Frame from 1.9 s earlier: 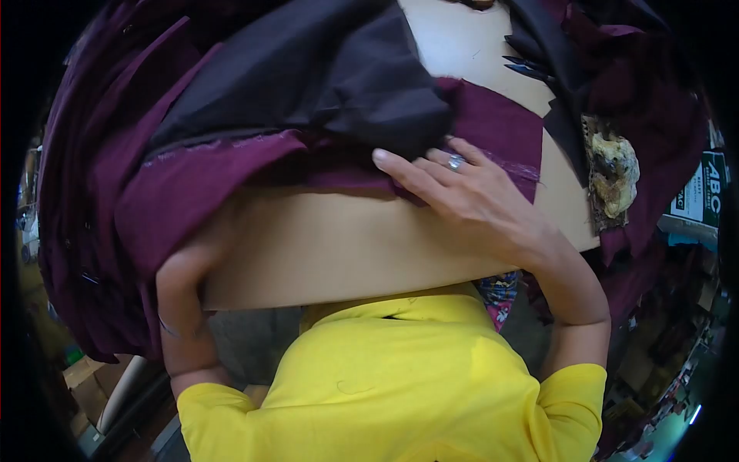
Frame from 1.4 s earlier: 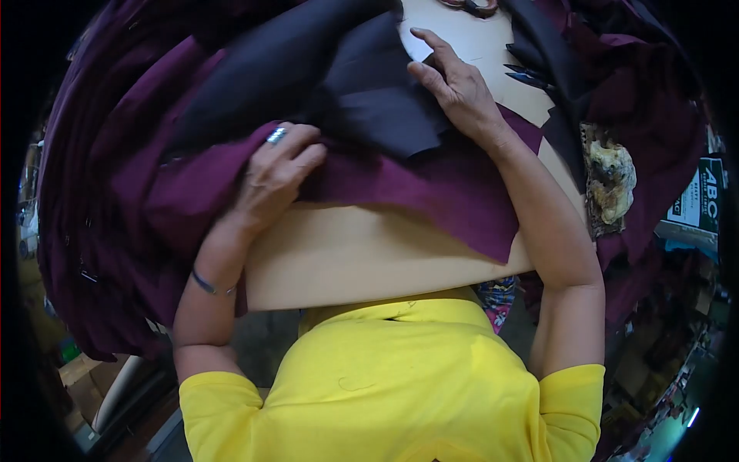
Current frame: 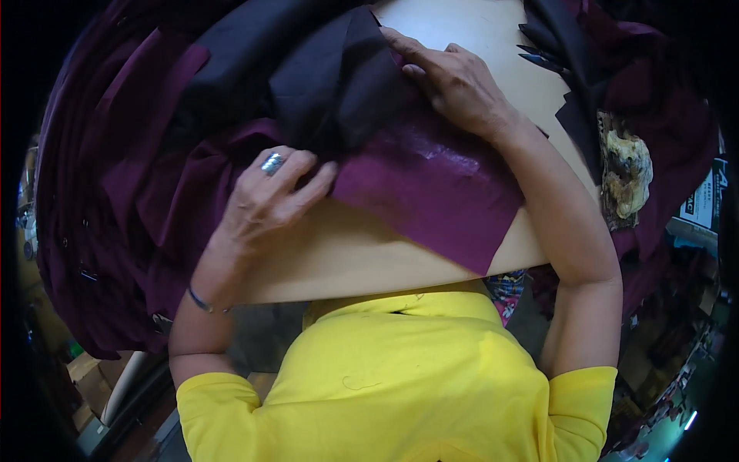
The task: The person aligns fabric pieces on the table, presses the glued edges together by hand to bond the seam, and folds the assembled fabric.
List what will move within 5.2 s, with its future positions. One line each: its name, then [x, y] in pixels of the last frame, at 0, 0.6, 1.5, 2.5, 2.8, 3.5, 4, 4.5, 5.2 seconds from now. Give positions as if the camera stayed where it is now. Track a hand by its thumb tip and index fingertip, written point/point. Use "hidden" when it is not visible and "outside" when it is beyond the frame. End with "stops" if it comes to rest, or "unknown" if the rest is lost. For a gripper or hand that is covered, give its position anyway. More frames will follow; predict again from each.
maroon fabric piece with black lining: [341, 144] [357, 81] [360, 56] [386, 111] [393, 118] [390, 76] [397, 82] [402, 85] [382, 77]
left hand: [305, 187]/[323, 167] [387, 163]/[407, 134] [411, 146]/[410, 120] [368, 116]/[367, 103] [366, 121]/[370, 114] [391, 148]/[402, 139] [401, 155]/[431, 151] [392, 150]/[446, 128] [425, 153]/[432, 145]
right hand: [406, 71]/[375, 35] [426, 89]/[396, 27] [458, 85]/[433, 45] [462, 82]/[433, 52] [460, 81]/[427, 52] [455, 81]/[420, 55] [457, 89]/[416, 60] [468, 89]/[441, 55] [473, 85]/[447, 52]

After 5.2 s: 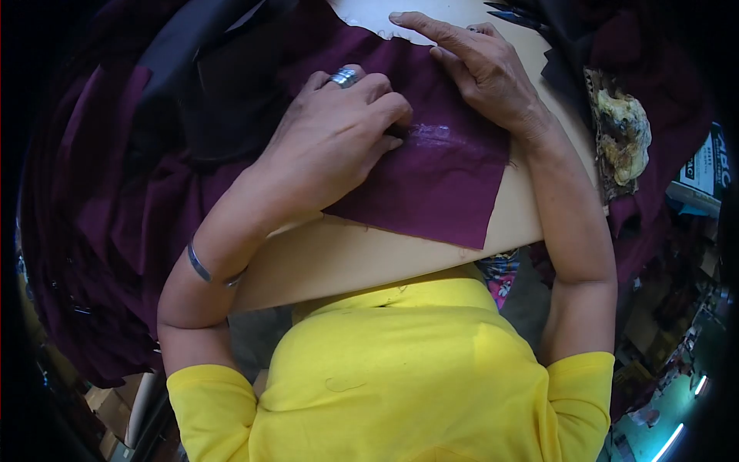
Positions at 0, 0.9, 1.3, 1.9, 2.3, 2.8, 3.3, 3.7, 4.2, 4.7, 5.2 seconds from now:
maroon fabric piece with black lining: [323, 55] [313, 63] [313, 62] [315, 83] [319, 91] [322, 102] [297, 102] [324, 98] [328, 95] [312, 92] [322, 87]
left hand: [385, 132]/[392, 122] [379, 139]/[395, 130] [392, 134]/[397, 124] [404, 132]/[414, 126] [419, 143]/[432, 138] [435, 155]/[455, 158] [453, 177]/[489, 176] [302, 95]/[315, 82] [290, 94]/[301, 88] [446, 153]/[463, 135] [434, 156]/[475, 145]
right hand: [434, 49]/[394, 15] [427, 53]/[389, 25] [443, 69]/[405, 22] [438, 57]/[404, 18] [435, 65]/[390, 32] [429, 83]/[381, 39] [432, 82]/[376, 40] [447, 55]/[403, 23] [459, 48]/[428, 20] [445, 52]/[414, 11] [490, 80]/[483, 24]

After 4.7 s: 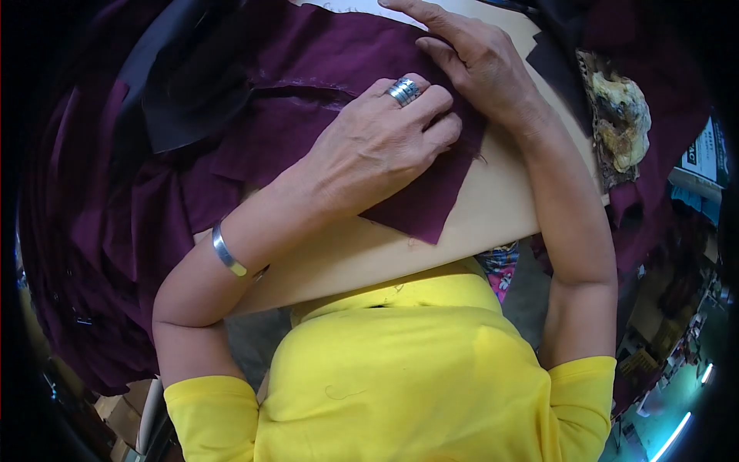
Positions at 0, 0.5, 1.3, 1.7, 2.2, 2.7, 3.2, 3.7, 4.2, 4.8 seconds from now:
left hand: [432, 146]/[448, 126] [420, 149]/[462, 135] [427, 203]/[468, 170] [414, 158]/[441, 129] [409, 160]/[442, 133] [415, 193]/[454, 146] [381, 152]/[421, 122] [392, 150]/[410, 115] [384, 156]/[427, 117] [381, 141]/[401, 112]
right hand: [424, 41]/[387, 0] [475, 67]/[462, 8] [477, 73]/[456, 23] [477, 75]/[455, 25] [474, 74]/[452, 28] [475, 73]/[452, 25] [455, 54]/outside [457, 57]/[422, 1] [450, 105]/[420, 13] [427, 44]/outside

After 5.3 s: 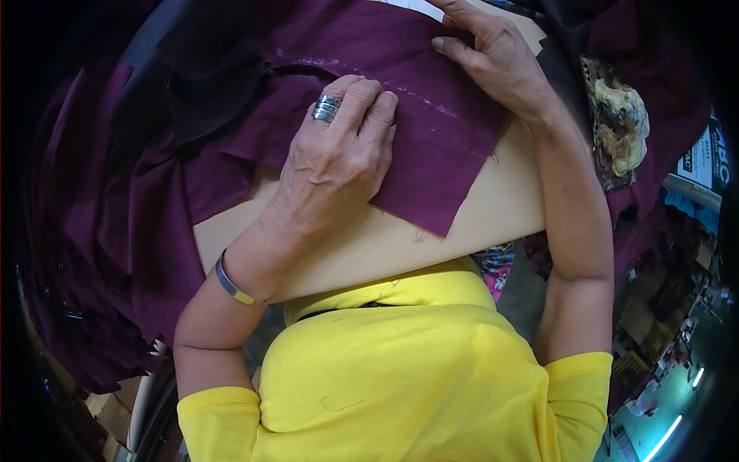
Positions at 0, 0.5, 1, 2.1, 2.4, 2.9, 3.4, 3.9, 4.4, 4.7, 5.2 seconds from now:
maroon fabric piece with black lining: [289, 76] [288, 77] [281, 75] [286, 71] [291, 72] [285, 68] [289, 63] [279, 51] [281, 56] [284, 55] [276, 62]
left hand: [380, 132]/[402, 95] [369, 125]/[398, 94] [357, 123]/[375, 89] [354, 132]/[385, 97] [349, 136]/[387, 90] [320, 121]/[346, 96] [316, 120]/[355, 77] [310, 99]/[333, 66] [303, 109]/[348, 69] [299, 114]/[350, 73] [291, 116]/[306, 93]
right hand: [444, 40]/outside [418, 65]/outside [406, 40]/outside [403, 20]/outside [406, 19]/outside [390, 18]/outside [379, 12]/outside [369, 7]/outside [361, 33]/outside [393, 83]/outside [342, 21]/outside

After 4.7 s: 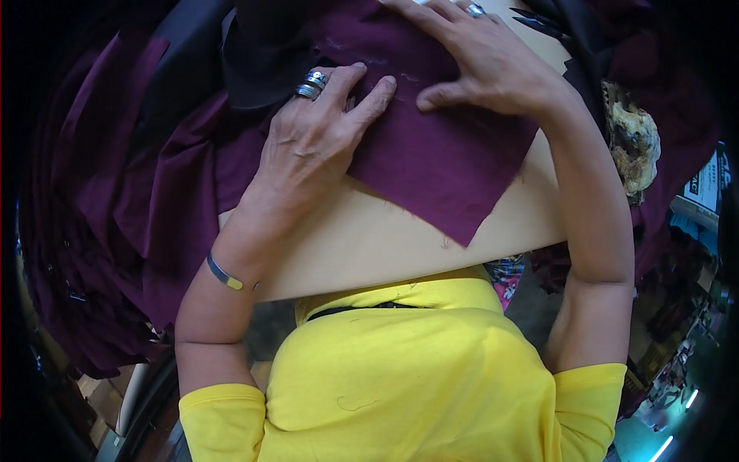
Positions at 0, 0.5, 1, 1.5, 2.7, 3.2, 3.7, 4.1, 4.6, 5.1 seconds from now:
maroon fabric piece with black lining: [326, 52] [317, 58] [315, 51] [307, 45] [298, 66] [295, 69] [290, 70] [285, 70] [303, 112] [332, 65]
left hand: [335, 113]/[391, 78] [327, 114]/[346, 93] [324, 106]/[355, 66] [321, 102]/[359, 62] [285, 79]/[269, 44] [260, 56]/[272, 40] [267, 44]/[267, 39] [270, 45]/[270, 37] [288, 51]/[314, 24] [300, 69]/[316, 43]
right hand: [429, 92]/outside [384, 26]/outside [389, 19]/outside [387, 19]/outside [374, 90]/[313, 74] [358, 106]/[325, 88] [350, 107]/[314, 89] [342, 106]/[302, 85] [337, 112]/[304, 72] [507, 201]/[488, 167]

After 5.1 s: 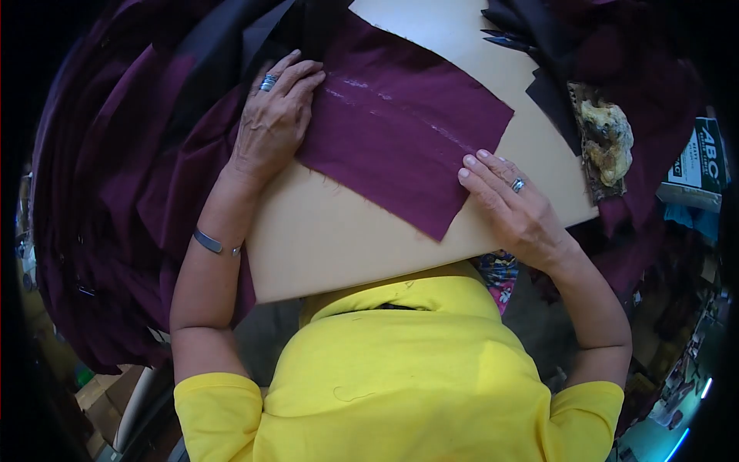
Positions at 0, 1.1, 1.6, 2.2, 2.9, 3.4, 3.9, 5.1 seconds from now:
maroon fabric piece with black lining: [333, 90] [298, 123] [304, 127] [299, 123] [298, 119] [300, 119] [312, 118] [313, 126]
left hand: [306, 94]/[318, 72] [334, 140]/[330, 171] [380, 202]/[371, 195] [364, 169]/[359, 172] [374, 155]/[372, 149] [379, 156]/[376, 146] [382, 161]/[383, 125] [379, 184]/[378, 140]
right hand: [485, 198]/[464, 168] [433, 19]/[422, 1] [420, 15]/outside [437, 8]/outside [413, 153]/[502, 50] [399, 158]/[458, 49] [401, 160]/[443, 58] [396, 165]/[410, 77]

